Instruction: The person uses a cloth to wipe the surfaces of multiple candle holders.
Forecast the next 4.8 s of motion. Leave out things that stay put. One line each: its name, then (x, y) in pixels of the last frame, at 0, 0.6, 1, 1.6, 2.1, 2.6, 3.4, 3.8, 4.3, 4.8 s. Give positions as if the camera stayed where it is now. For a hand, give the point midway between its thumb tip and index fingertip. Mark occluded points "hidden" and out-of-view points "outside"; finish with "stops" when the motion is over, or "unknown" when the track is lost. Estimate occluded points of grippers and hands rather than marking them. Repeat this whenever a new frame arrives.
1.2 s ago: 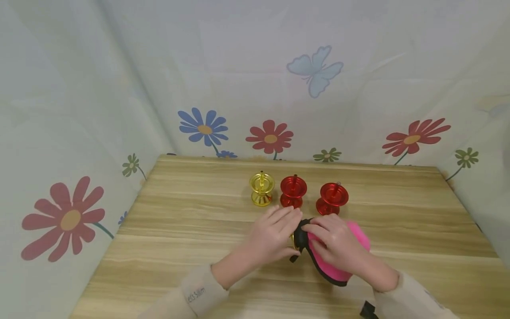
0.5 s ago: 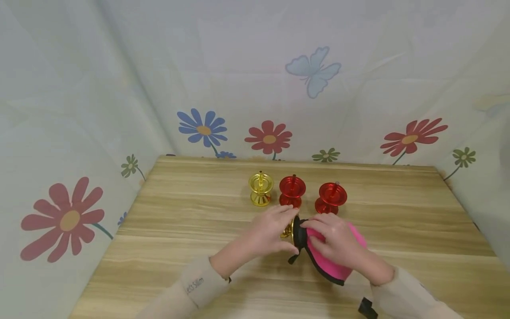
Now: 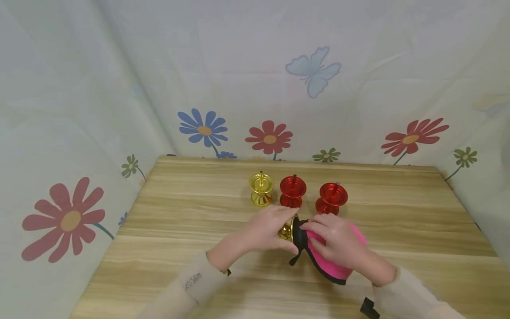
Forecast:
gold candle holder: (287, 230) (290, 230) (283, 236) (282, 236) (282, 231) (278, 225) (280, 225) (284, 228) (288, 239) (286, 239)
pink cloth with black trim: (333, 251) (330, 252) (327, 252) (327, 252) (323, 247) (327, 244) (302, 248) (304, 250) (319, 268) (322, 269)
left hand: (293, 229) (294, 230) (289, 234) (289, 233) (285, 229) (281, 221) (286, 222) (289, 225) (296, 236) (296, 237)
right hand: (299, 230) (300, 229) (294, 232) (293, 234) (301, 227) (314, 223) (298, 234) (301, 226) (296, 230) (297, 230)

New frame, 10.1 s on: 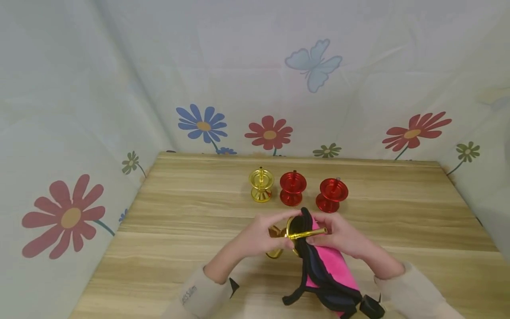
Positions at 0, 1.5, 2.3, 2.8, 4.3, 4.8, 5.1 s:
gold candle holder: (284, 237) (288, 232) (285, 227) (278, 217) (285, 221) (286, 223) (289, 220)
pink cloth with black trim: (326, 266) (330, 253) (322, 238) (304, 228) (296, 244) stops
left hand: (293, 225) (292, 224) (286, 221) (271, 203) (281, 205) (279, 201) (280, 200)
right hand: (297, 228) (303, 216) (314, 212) (310, 217) (288, 223) (290, 223) (293, 221)

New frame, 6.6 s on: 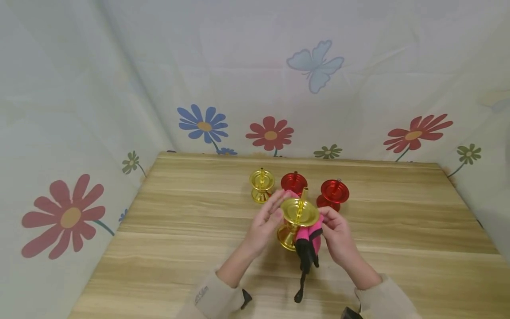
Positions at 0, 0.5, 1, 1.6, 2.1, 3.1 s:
left hand: (279, 198) (285, 204) (287, 204) (293, 205) (291, 212) (295, 216)

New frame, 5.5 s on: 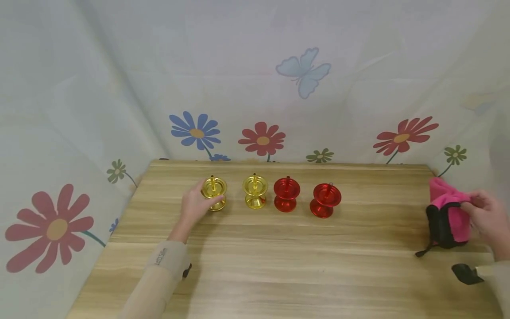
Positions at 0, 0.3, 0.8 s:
pink cloth with black trim: hidden (408, 218) (397, 216)

